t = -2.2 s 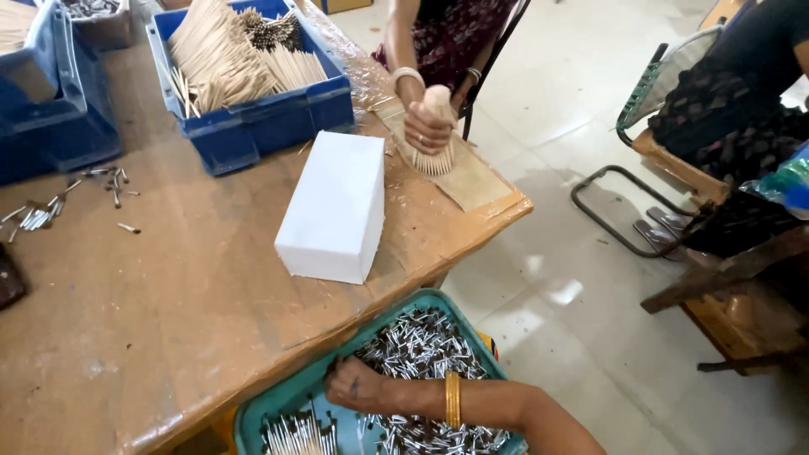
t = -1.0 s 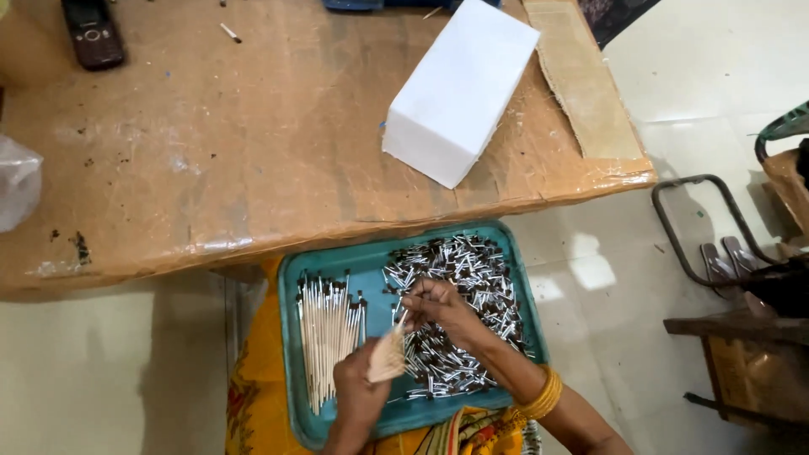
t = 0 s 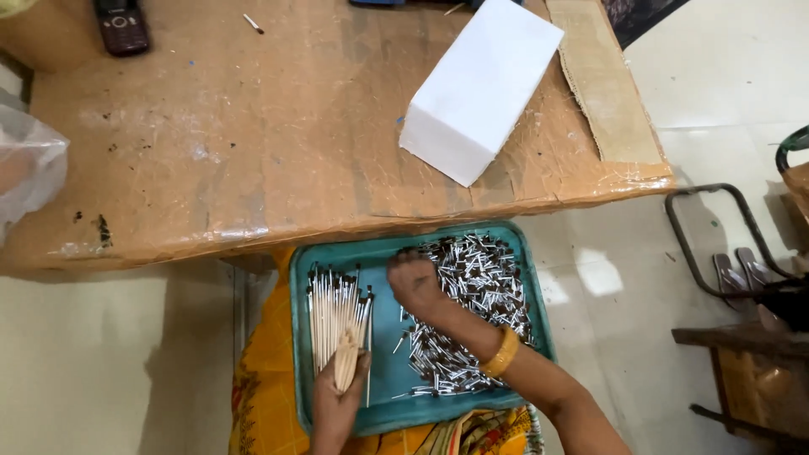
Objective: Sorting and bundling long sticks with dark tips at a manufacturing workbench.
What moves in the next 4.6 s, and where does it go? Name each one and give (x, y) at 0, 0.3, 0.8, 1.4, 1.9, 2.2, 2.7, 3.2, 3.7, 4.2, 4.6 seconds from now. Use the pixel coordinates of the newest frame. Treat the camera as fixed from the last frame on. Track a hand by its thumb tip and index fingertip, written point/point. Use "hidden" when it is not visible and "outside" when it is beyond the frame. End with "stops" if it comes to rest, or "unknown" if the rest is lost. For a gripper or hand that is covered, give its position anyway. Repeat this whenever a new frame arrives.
bundle of plain wooden sticks: (346, 360) (330, 351) (351, 342) (378, 355) (327, 352) (335, 346) (374, 356) (328, 353) (354, 344) (356, 355) (354, 339)
left hand: (362, 368)/(360, 351) (350, 356)/(354, 357) (378, 348)/(385, 333) (380, 361)/(378, 340) (349, 355)/(353, 347) (364, 349)/(370, 334) (378, 358)/(376, 343) (358, 349)/(361, 345) (386, 352)/(383, 344) (355, 362)/(349, 342) (355, 363)/(351, 338)
right hand: (393, 279)/(399, 272) (395, 268)/(396, 265) (415, 286)/(413, 288) (396, 305)/(396, 312) (377, 278)/(372, 272) (393, 280)/(392, 282) (399, 307)/(397, 314) (392, 272)/(392, 264) (413, 287)/(412, 292) (395, 279)/(405, 279) (399, 270)/(399, 259)

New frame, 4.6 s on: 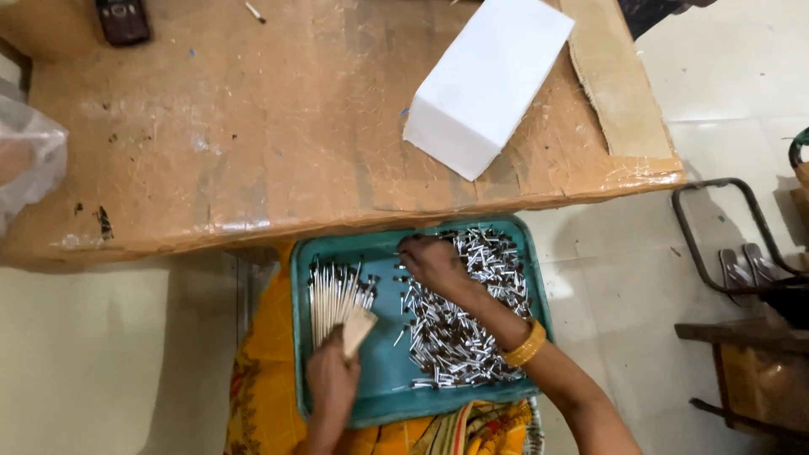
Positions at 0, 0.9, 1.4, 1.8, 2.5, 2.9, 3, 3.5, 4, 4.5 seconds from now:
bundle of plain wooden sticks: (356, 330) (385, 348) (376, 343) (337, 344) (351, 332) (353, 343) (343, 343) (347, 334) (387, 352) (348, 336)
left hand: (357, 353)/(354, 329) (380, 341)/(380, 327) (372, 348)/(371, 328) (353, 345)/(358, 347) (385, 339)/(384, 331) (362, 351)/(360, 337) (362, 350)/(361, 343) (373, 339)/(378, 326) (378, 355)/(377, 334) (367, 342)/(371, 341)
right hand: (402, 262)/(403, 251) (394, 290)/(398, 294) (389, 292)/(391, 295) (391, 263)/(385, 256) (402, 289)/(405, 292) (397, 270)/(400, 268) (398, 271)/(396, 264) (404, 277)/(403, 281) (396, 302)/(396, 307) (398, 266)/(400, 252)

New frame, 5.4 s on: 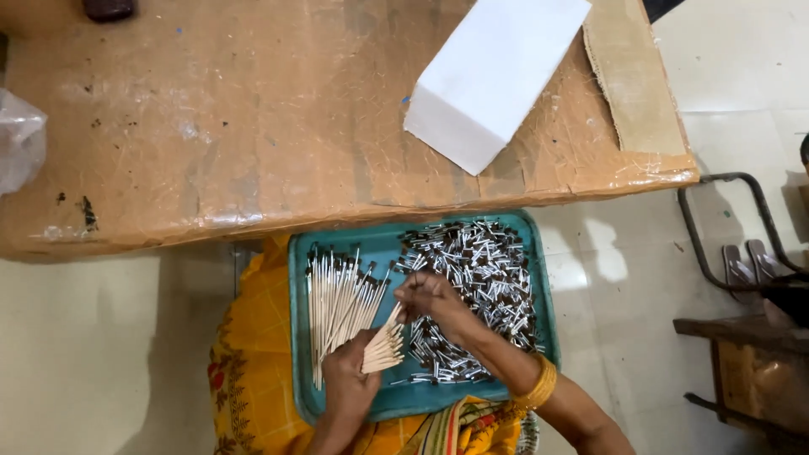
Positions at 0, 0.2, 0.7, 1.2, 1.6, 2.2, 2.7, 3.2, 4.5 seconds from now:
bundle of plain wooden sticks: (384, 348) (364, 338) (339, 328) (342, 335) (342, 334) (369, 339) (371, 347) (350, 329) (337, 339)
left hand: (377, 350)/(378, 330) (361, 347)/(363, 322) (351, 341)/(350, 328) (356, 343)/(361, 335) (370, 337)/(372, 329) (388, 346)/(387, 334) (359, 361)/(357, 338) (380, 334)/(383, 322) (368, 344)/(372, 328)
right hand: (402, 293)/(403, 298) (410, 280)/(409, 274) (411, 274)/(400, 264) (411, 306)/(402, 295) (419, 270)/(421, 262) (411, 293)/(412, 298) (397, 261)/(395, 255) (413, 271)/(413, 275) (391, 278)/(393, 278)

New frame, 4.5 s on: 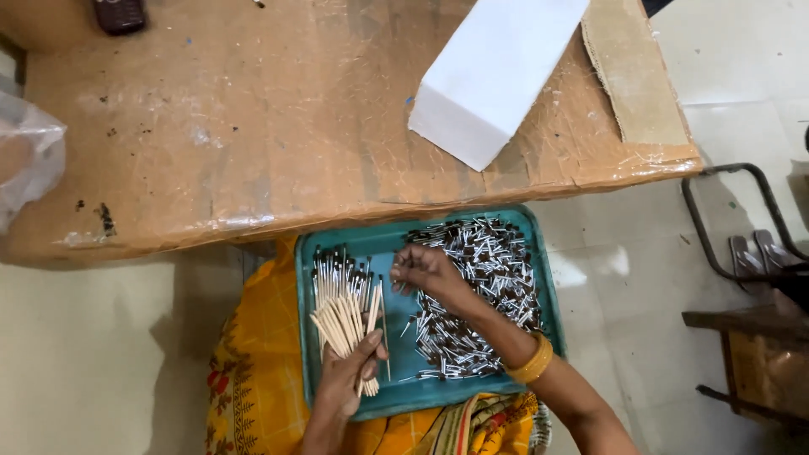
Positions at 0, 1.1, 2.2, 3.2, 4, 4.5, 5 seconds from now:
bundle of plain wooden sticks: (344, 331) (357, 343) (355, 331) (362, 338) (359, 320) (361, 326) (351, 339)
left hand: (374, 335)/(378, 321) (359, 352)/(358, 328) (388, 337)/(393, 328) (370, 348)/(373, 338) (387, 323)/(398, 311) (393, 334)/(398, 322) (365, 350)/(366, 338)
right hand: (396, 270)/(397, 270) (417, 284)/(411, 273) (422, 279)/(422, 286) (409, 265)/(406, 256) (423, 260)/(420, 264) (417, 276)/(419, 282) (407, 266)/(397, 253)

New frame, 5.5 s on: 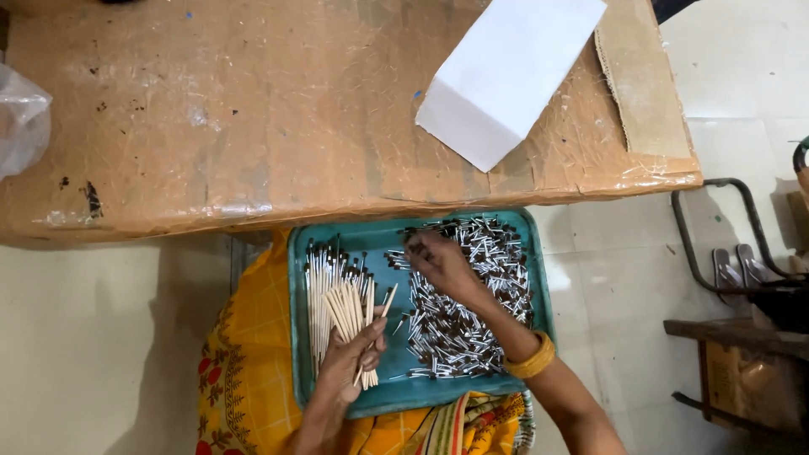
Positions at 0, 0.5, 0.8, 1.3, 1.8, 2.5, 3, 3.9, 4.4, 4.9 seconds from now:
bundle of plain wooden sticks: (350, 318) (355, 322) (349, 324) (357, 344) (340, 323) (352, 335) (334, 318) (339, 323) (347, 331) (336, 337)
left hand: (379, 324)/(381, 313) (384, 330)/(388, 321) (380, 333)/(382, 332) (359, 348)/(357, 329) (369, 329)/(372, 319) (356, 345)/(356, 330) (350, 327)/(351, 316) (367, 327)/(374, 314) (379, 338)/(379, 328) (353, 344)/(358, 336)
right hand: (410, 257)/(408, 254) (408, 280)/(411, 285) (405, 281)/(404, 285) (392, 271)/(394, 262) (404, 264)/(401, 267) (403, 281)/(400, 266) (410, 277)/(396, 262) (406, 269)/(402, 273) (399, 291)/(400, 296) (405, 284)/(397, 274)

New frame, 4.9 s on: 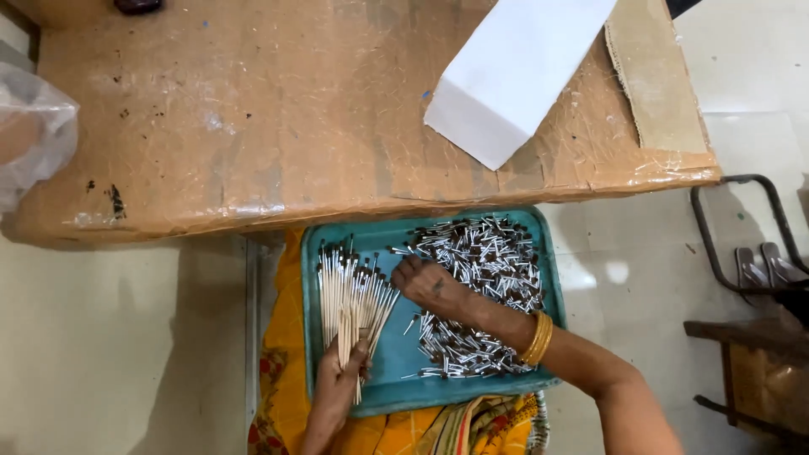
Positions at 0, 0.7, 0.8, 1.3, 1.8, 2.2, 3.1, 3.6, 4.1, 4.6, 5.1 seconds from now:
bundle of plain wooden sticks: (348, 339) (364, 340) (365, 339) (358, 338) (339, 333) (339, 326) (384, 335) (348, 330) (343, 328) (361, 327) (348, 333)
left hand: (364, 345)/(369, 337) (392, 348)/(401, 335) (396, 348)/(401, 336) (364, 352)/(364, 336) (364, 334)/(367, 332) (362, 332)/(367, 325) (378, 343)/(375, 324) (359, 335)/(368, 330) (366, 330)/(365, 324) (386, 331)/(388, 320) (359, 348)/(357, 328)
right hand: (414, 285)/(406, 275) (427, 293)/(426, 296) (424, 299)/(425, 302) (422, 275)/(421, 272) (409, 254)/(404, 249) (381, 267)/(378, 257) (403, 287)/(406, 296) (413, 254)/(398, 243) (399, 262)/(397, 253) (408, 276)/(411, 279) (398, 269)/(399, 258)

